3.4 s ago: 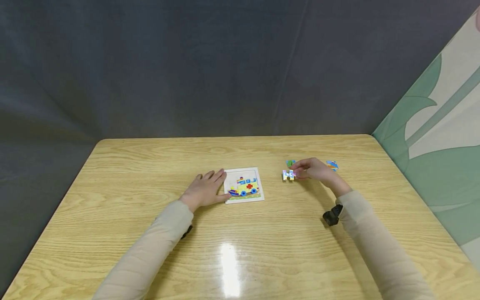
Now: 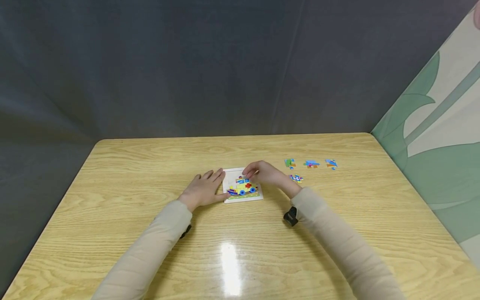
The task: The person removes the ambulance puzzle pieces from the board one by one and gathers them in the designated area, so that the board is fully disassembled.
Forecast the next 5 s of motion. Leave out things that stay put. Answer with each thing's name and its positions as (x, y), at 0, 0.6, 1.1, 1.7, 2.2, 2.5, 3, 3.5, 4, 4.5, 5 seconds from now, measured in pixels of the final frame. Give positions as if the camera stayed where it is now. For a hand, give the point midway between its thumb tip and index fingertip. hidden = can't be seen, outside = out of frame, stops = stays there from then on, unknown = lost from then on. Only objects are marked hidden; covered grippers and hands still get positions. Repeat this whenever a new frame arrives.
yellow puzzle piece with red siren tab: (241, 182) (241, 182) (241, 182) (241, 182) (239, 183) (240, 180) (250, 175) (268, 167) (291, 164) (311, 166) (317, 175)
right hand: (253, 178) (248, 184) (246, 184) (246, 183) (244, 183) (244, 178) (258, 172) (276, 164) (299, 159) (320, 162) (326, 170)

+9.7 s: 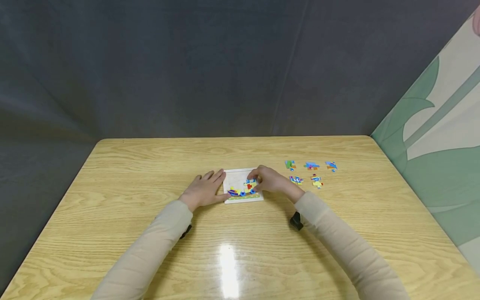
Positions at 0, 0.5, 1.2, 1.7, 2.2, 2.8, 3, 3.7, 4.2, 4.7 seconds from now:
puzzle piece with red cross: (251, 183) (251, 183) (251, 182) (251, 183) (250, 183) (251, 182) (253, 180) (278, 166) (296, 165) hidden
right hand: (256, 185) (256, 184) (256, 185) (257, 183) (257, 183) (257, 182) (260, 178) (286, 163) (307, 162) unknown

